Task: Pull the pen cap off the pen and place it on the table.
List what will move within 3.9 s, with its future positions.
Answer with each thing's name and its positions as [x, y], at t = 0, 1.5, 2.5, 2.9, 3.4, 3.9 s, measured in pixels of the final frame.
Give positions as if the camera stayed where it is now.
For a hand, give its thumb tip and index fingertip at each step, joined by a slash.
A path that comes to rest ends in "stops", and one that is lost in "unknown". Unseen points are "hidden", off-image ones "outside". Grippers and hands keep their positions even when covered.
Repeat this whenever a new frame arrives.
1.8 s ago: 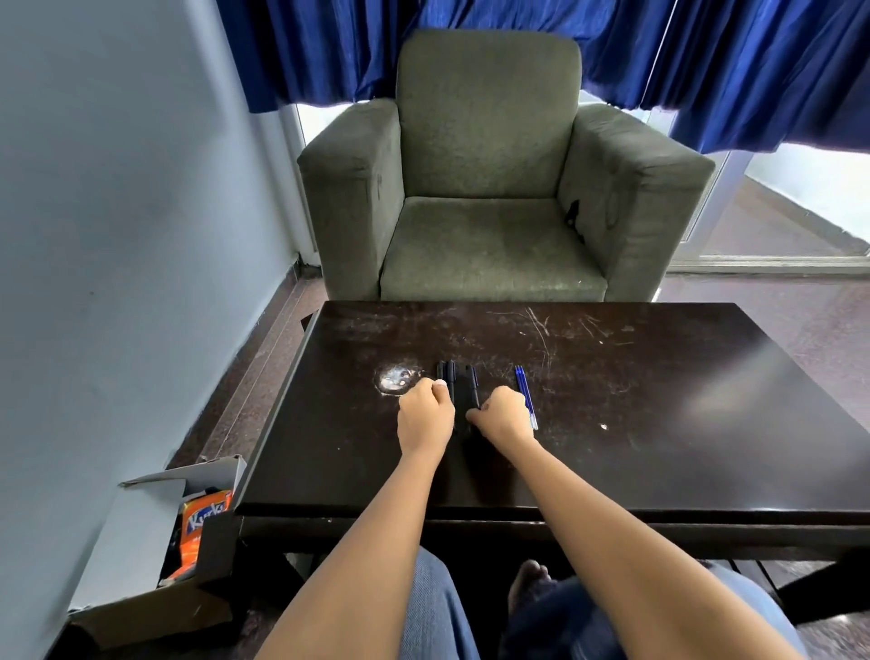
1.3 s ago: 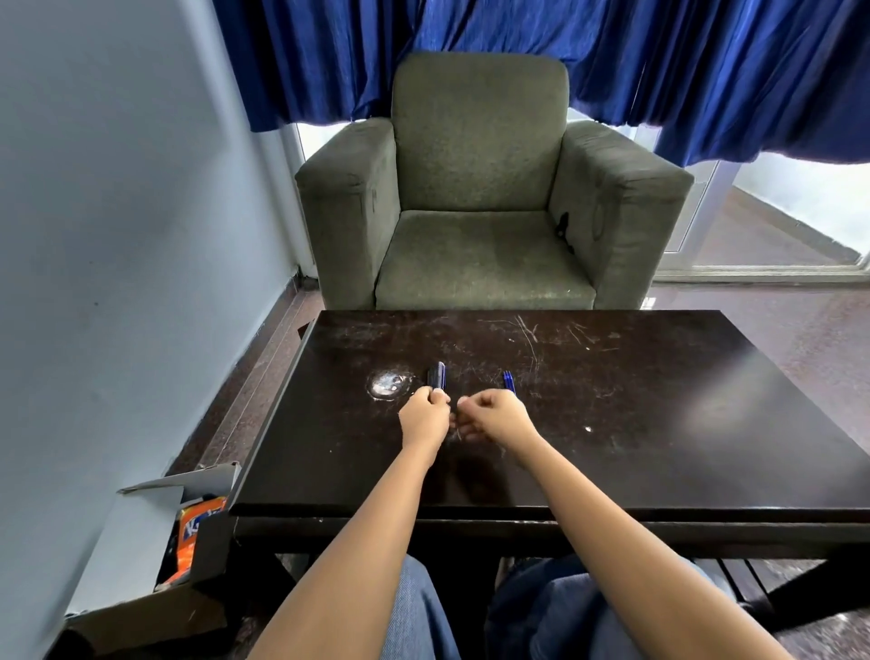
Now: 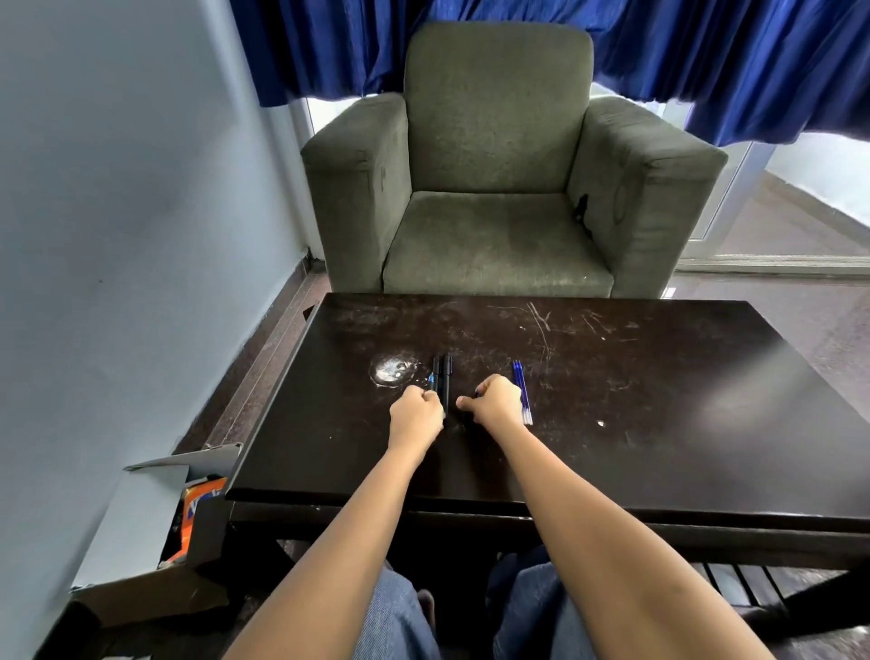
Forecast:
black pen barrel: [427, 395] [461, 360] [458, 348] [455, 351] [455, 357] [467, 345]
black and blue pen tip section: [431, 381] [471, 328] [465, 325] [462, 325] [462, 324] [478, 317]
left hand: [428, 394]/[437, 402] [454, 350]/[467, 378] [452, 340]/[468, 350] [447, 341]/[464, 351] [447, 347]/[464, 357] [460, 340]/[475, 341]
right hand: [454, 401]/[475, 396] [463, 328]/[466, 359] [464, 331]/[454, 323] [465, 331]/[447, 329] [449, 335]/[451, 338] [464, 326]/[459, 325]

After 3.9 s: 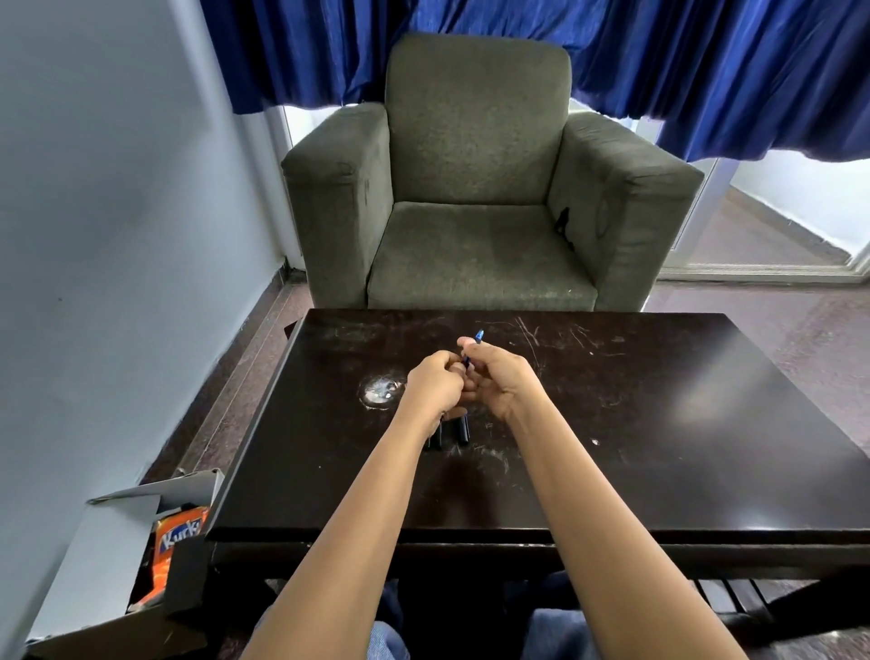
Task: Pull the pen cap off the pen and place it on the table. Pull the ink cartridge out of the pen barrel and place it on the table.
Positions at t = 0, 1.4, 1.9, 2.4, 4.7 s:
black pen barrel: [464, 369] [438, 364] [427, 356] [430, 358] hidden
black and blue pen tip section: [476, 342] [480, 420] [480, 420] hidden [469, 399]
blue ink cartridge: hidden [440, 328] [430, 345] hidden [456, 361]
left hand: [457, 364]/[471, 363] [434, 361]/[447, 359] [419, 354]/[431, 365] [422, 357]/[432, 363] [432, 371]/[438, 378]
right hand: [460, 349]/[455, 348] [439, 348]/[439, 347] [457, 348]/[446, 350] [453, 359]/[444, 362] [463, 397]/[472, 397]

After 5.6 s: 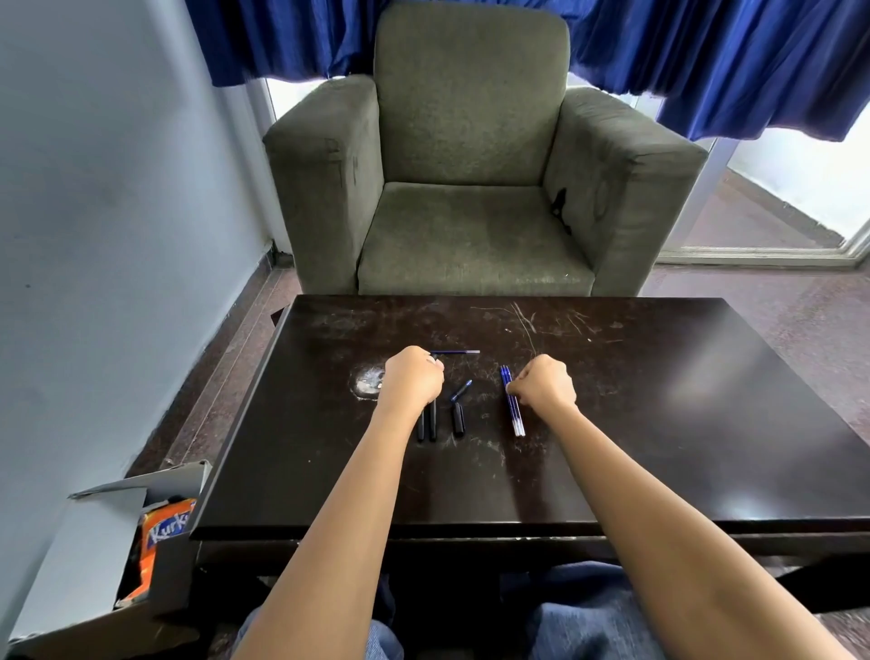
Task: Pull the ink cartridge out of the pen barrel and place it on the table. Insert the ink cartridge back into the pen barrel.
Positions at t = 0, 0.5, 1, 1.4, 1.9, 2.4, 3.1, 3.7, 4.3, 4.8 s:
black pen barrel: hidden hidden hidden [440, 355] [438, 354] [433, 348] [433, 347] [423, 357] [439, 375] [443, 378]
black and blue pen tip section: [462, 389] [462, 389] [462, 389] [462, 389] [462, 389] [462, 389] [467, 385] [488, 312] [494, 333] [493, 338]
blue ink cartridge: [513, 400] [503, 400] [504, 400] [497, 313] [472, 305] [442, 330] [446, 330] [438, 338] [459, 355] [461, 358]
blue ink cartridge: [515, 400] [516, 406] [526, 418] stops
right hand: [506, 390]/[517, 386] [494, 397]/[515, 392] [497, 397]/[516, 392] [495, 311]/[493, 317] [472, 304]/[466, 308] [475, 361]/[454, 356] [480, 379]/[468, 376] [494, 318]/[499, 305] [508, 325]/[498, 313] [504, 327]/[505, 315]

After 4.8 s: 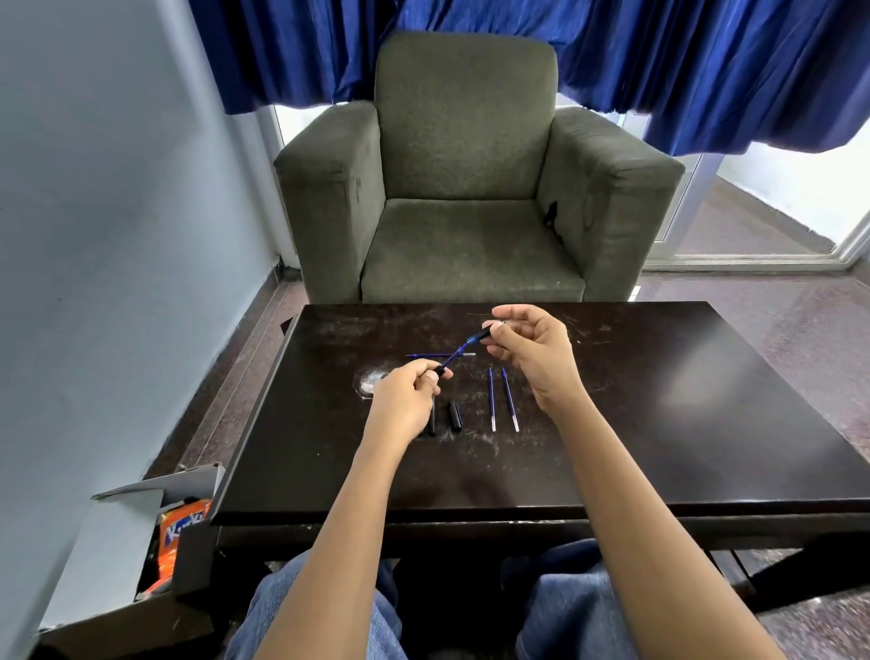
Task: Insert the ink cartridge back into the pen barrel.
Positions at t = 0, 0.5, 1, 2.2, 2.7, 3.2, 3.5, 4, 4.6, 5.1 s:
black pen barrel: [438, 373] [445, 371] [440, 372] [448, 361] [444, 367] [447, 362] [445, 359] [447, 359] [418, 360] [423, 359]
black pen cap: [454, 416] [454, 416] [454, 416] [454, 416] [454, 416] [454, 416] [454, 416] [454, 416] [454, 416] [472, 372]
black and blue pen tip section: [480, 335] [469, 348] [474, 340] [474, 336] [471, 339] [469, 338] [463, 335] [464, 337] [428, 342] [434, 339]
left hand: [423, 365]/[446, 368] [434, 358]/[454, 373] [446, 369]/[454, 365] [448, 347]/[448, 357] [437, 347]/[446, 363] [447, 362]/[447, 360] [441, 357]/[446, 359] [439, 353]/[456, 368] [405, 360]/[424, 375] [415, 356]/[428, 368]
right hand: [491, 326]/[492, 315] [469, 344]/[472, 333] [469, 343]/[471, 330] [461, 335]/[470, 334] [457, 335]/[474, 341] [452, 338]/[467, 344] [456, 336]/[454, 336] [462, 340]/[450, 327] [458, 402]/[448, 382] [464, 424]/[459, 411]

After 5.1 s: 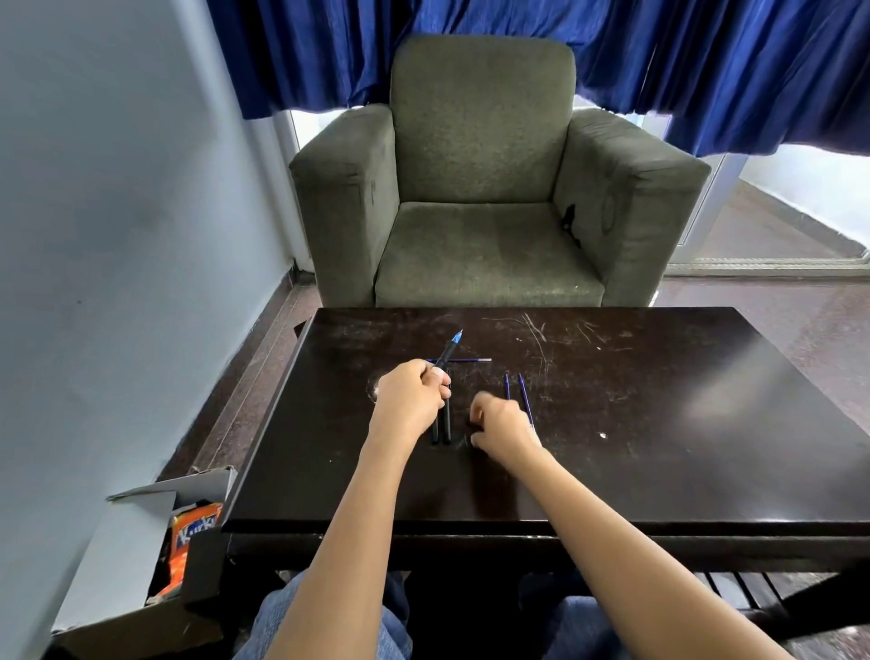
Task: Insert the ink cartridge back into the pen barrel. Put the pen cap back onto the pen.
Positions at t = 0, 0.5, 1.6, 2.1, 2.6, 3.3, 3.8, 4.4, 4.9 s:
black pen barrel: [439, 365] [459, 370] [458, 369] [436, 363] [461, 384] [488, 406] [488, 401] [490, 425] [490, 425]
black pen cap: [491, 379] [513, 326] [475, 346] [429, 332] [453, 346] [482, 383] stops
black and blue pen tip section: [451, 344] [475, 350] hidden hidden hidden hidden hidden hidden hidden
left hand: [431, 362]/[445, 375] [448, 365]/[463, 376] [452, 366]/[456, 374] [437, 355]/[441, 369] [440, 357]/[425, 363] [449, 381]/[446, 390] [447, 381]/[449, 395] [442, 379]/[443, 390] [440, 378]/[441, 393]
right hand: [481, 433]/[475, 418] [508, 326]/[520, 312] [463, 354]/[478, 334] [447, 376]/[460, 368] [456, 415]/[465, 409] [494, 430]/[496, 422] [493, 424]/[497, 418] [452, 428]/[445, 414] [468, 435]/[468, 428]

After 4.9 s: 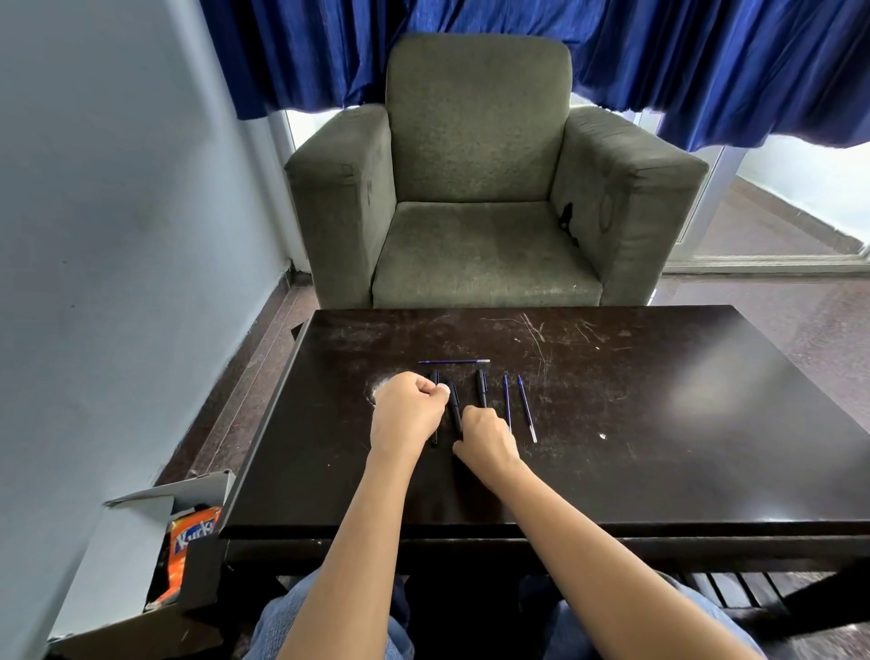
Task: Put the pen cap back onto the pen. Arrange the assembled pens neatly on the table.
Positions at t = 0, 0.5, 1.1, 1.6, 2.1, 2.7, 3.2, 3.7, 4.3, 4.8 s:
black pen barrel: [457, 414] [422, 361] [453, 375] [449, 380] [447, 380] [432, 374] [429, 373] [431, 370] [458, 369] [464, 367]
black pen cap: [451, 389] [414, 328] [480, 353] [478, 353] [480, 350] [477, 397] [478, 415] [479, 435] stops
left hand: [438, 381]/[440, 397] [417, 337]/[423, 354] [454, 353]/[457, 387] [455, 358]/[451, 388] [460, 358]/[460, 380] [421, 370]/[433, 381] [426, 371]/[433, 385] [430, 369]/[434, 373] [448, 363]/[450, 392] [453, 362]/[459, 393]
right hand: [467, 438]/[467, 431] [426, 392]/[434, 385] [458, 337]/[470, 379] [453, 341]/[466, 375] [457, 340]/[464, 370] [475, 398]/[478, 394] [464, 428]/[479, 419] [450, 358]/[455, 397] [452, 352]/[461, 377] [455, 347]/[466, 370]

